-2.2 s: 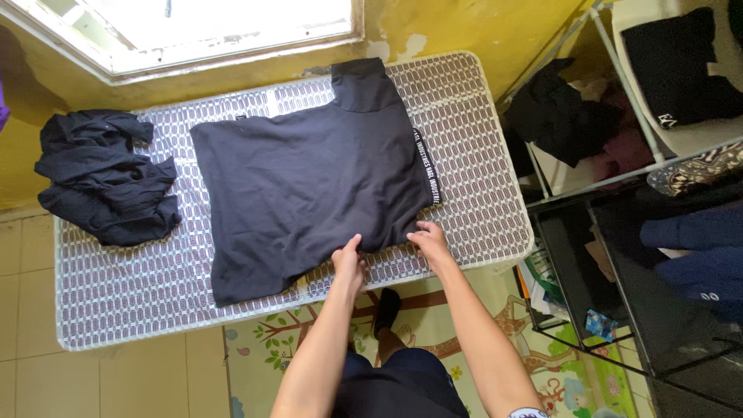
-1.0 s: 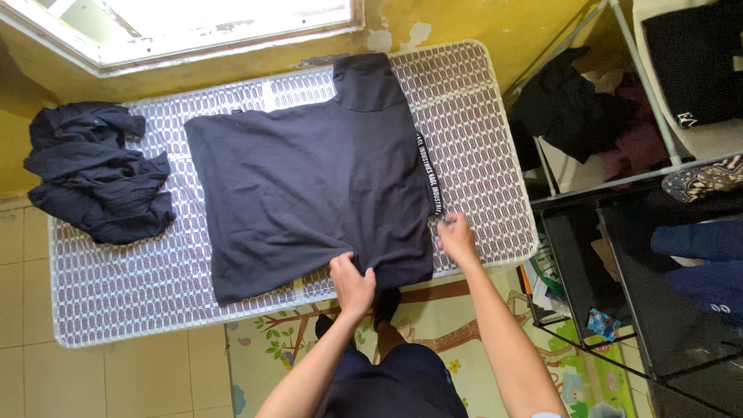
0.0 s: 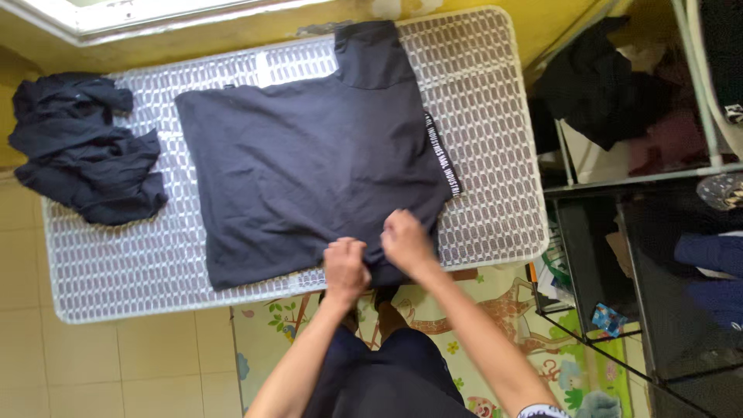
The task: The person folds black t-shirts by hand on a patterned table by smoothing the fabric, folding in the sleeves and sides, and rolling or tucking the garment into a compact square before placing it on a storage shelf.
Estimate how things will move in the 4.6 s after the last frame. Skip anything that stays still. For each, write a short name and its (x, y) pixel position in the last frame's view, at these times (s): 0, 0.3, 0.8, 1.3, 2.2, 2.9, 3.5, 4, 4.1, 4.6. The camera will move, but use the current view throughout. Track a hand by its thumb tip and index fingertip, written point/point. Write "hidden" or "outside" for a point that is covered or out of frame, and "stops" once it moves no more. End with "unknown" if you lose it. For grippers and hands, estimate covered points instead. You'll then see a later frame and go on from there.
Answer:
black t-shirt with white-lettered collar: (319, 172) (309, 174) (315, 173) (311, 171) (307, 168) (313, 169) (297, 151) (310, 156) stops
left hand: (362, 260)/(367, 247) (331, 256)/(331, 241) (303, 256)/(306, 247) (270, 273)/(274, 268) (204, 272)/(214, 274) (203, 273)/(211, 273) (192, 219)/(197, 214) (191, 213)/(191, 211) (196, 215)/(196, 215) (207, 207)/(195, 192)
right hand: (388, 231)/(390, 224) (350, 268)/(350, 254) (361, 263)/(357, 251) (337, 268)/(326, 248) (324, 264)/(310, 253) (408, 257)/(401, 246) (392, 153)/(383, 147) (437, 189)/(446, 187) (440, 192)/(445, 192) (437, 197)/(442, 189)

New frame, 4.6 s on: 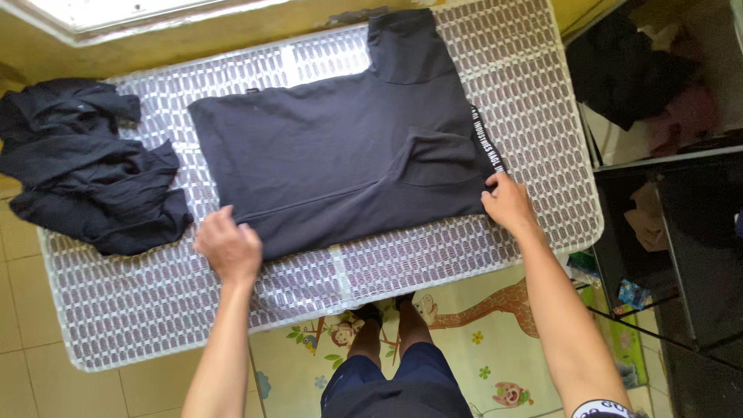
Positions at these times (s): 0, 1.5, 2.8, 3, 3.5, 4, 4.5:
black t-shirt with white-lettered collar: (351, 160) (359, 148) (352, 149) (350, 143) (348, 147) (340, 152) (344, 155)
left hand: (247, 224)/(232, 209) (395, 168)/(399, 153) (449, 155)/(435, 151) (422, 153)/(412, 142) (348, 189)/(340, 186) (304, 202)/(283, 205) (241, 209)/(222, 221)
right hand: (487, 190)/(491, 181) (472, 155)/(463, 147) (478, 176)/(483, 166) (477, 174)/(484, 160) (391, 200)/(385, 164) (374, 203)/(372, 167) (307, 220)/(302, 190)

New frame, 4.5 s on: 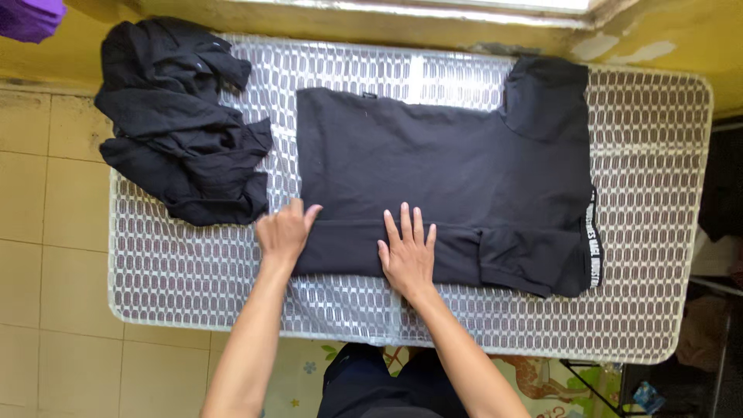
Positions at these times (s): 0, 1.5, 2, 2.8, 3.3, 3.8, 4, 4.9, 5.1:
black t-shirt with white-lettered collar: (443, 194) (431, 193) (420, 195) (443, 213) (444, 218) (445, 218) (442, 215) (448, 218) (448, 220)
left hand: (321, 207)/(299, 213) (405, 161)/(391, 128) (409, 135)/(399, 102) (368, 183)/(374, 169) (403, 195)/(410, 181) (452, 182)/(454, 169) (478, 169)/(472, 158) (358, 190)/(355, 183) (328, 187)/(334, 172)
right hand: (380, 243)/(387, 212) (458, 153)/(476, 124) (536, 119)/(577, 89) (584, 212)/(577, 207) (569, 213)/(573, 220) (583, 189)/(587, 199) (590, 169)/(589, 177) (416, 197)/(411, 182) (368, 203)/(364, 189)

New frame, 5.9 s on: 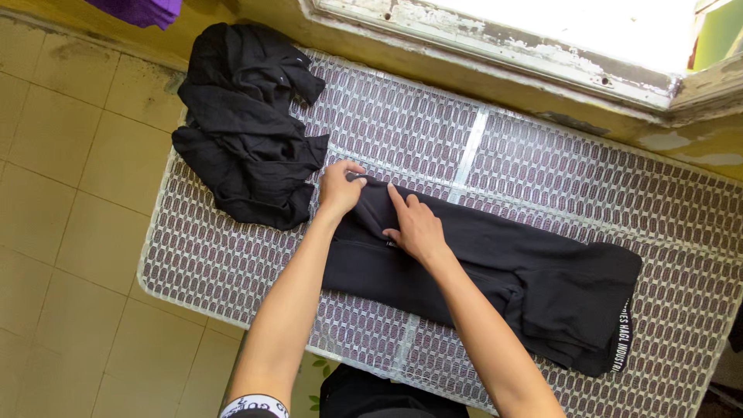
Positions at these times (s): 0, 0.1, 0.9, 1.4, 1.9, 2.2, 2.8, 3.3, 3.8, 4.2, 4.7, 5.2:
black t-shirt with white-lettered collar: (470, 273) (470, 273) (471, 273) (468, 272) (478, 276) (477, 270) (475, 273) (472, 268) (476, 278) (507, 277) (524, 275) (529, 278)
left hand: (364, 182)/(360, 172) (356, 179)/(352, 170) (352, 206)/(335, 185) (352, 181)/(352, 158) (348, 204)/(331, 183) (416, 220)/(414, 190) (341, 237)/(330, 222) (339, 264)/(313, 252) (362, 281)/(350, 256) (453, 305)/(468, 286) (454, 235)/(451, 220) (473, 211)/(498, 207)
right hand: (387, 235)/(393, 185) (386, 237)/(392, 183) (397, 245)/(384, 218) (388, 243)/(388, 219) (403, 228)/(404, 199) (409, 226)/(414, 197) (379, 239)/(368, 208) (367, 198)/(337, 171) (410, 205)/(393, 196) (500, 251)/(487, 231) (458, 252)/(481, 245) (488, 261)/(492, 260)

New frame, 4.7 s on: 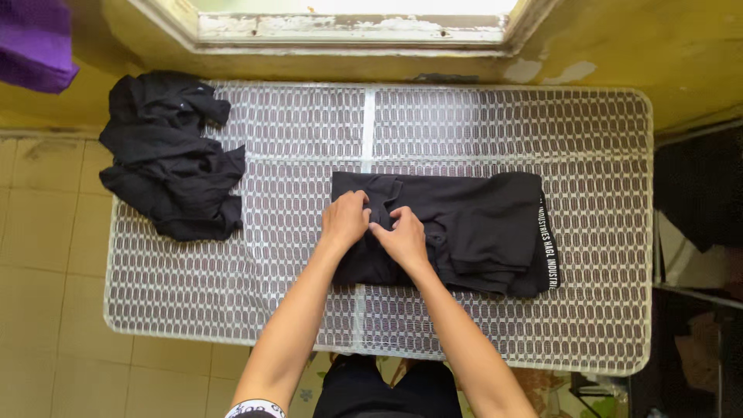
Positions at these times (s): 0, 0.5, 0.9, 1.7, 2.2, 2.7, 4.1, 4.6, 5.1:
left hand: (368, 212)/(363, 201) (379, 188)/(400, 178) (387, 192)/(389, 195) (393, 194)/(398, 188) (384, 185)/(384, 174) (386, 195)/(386, 186) (388, 192)/(390, 182) (367, 219)/(371, 191) (356, 224)/(349, 192)
right hand: (374, 227)/(396, 215) (402, 227)/(408, 226) (376, 244)/(382, 247) (386, 268)/(399, 265) (391, 269)/(406, 261) (388, 272)/(415, 269) (388, 253)/(400, 232) (367, 240)/(371, 210) (361, 223)/(367, 193)

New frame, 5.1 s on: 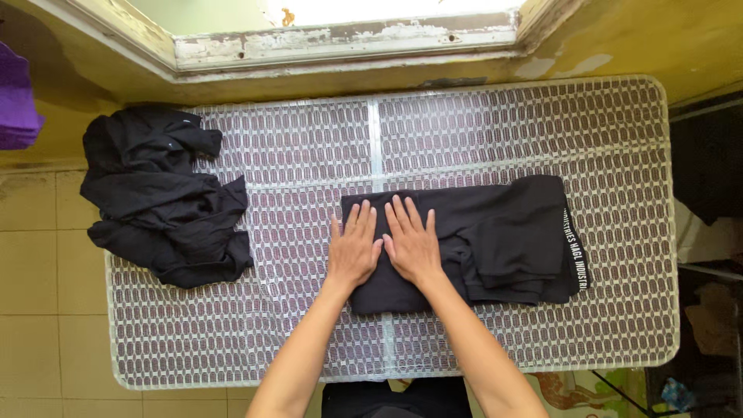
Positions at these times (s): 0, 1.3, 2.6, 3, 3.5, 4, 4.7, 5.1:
black t-shirt with white-lettered collar: (460, 246) (466, 237) (526, 234) (540, 237) (542, 238) (537, 240) (536, 236) (525, 238)
left hand: (379, 238)/(369, 206) (358, 202)/(355, 189) (556, 172)/(548, 163) (569, 174)/(562, 166) (560, 233)/(577, 204) (527, 233)/(529, 195) (488, 266)/(464, 266) (501, 297)/(490, 293)
right hand: (385, 237)/(388, 205) (363, 301)/(369, 292) (585, 273)/(588, 265) (599, 280)/(599, 274) (545, 252)/(571, 231) (549, 197)/(568, 171) (482, 198)/(462, 186) (475, 199)/(463, 198)

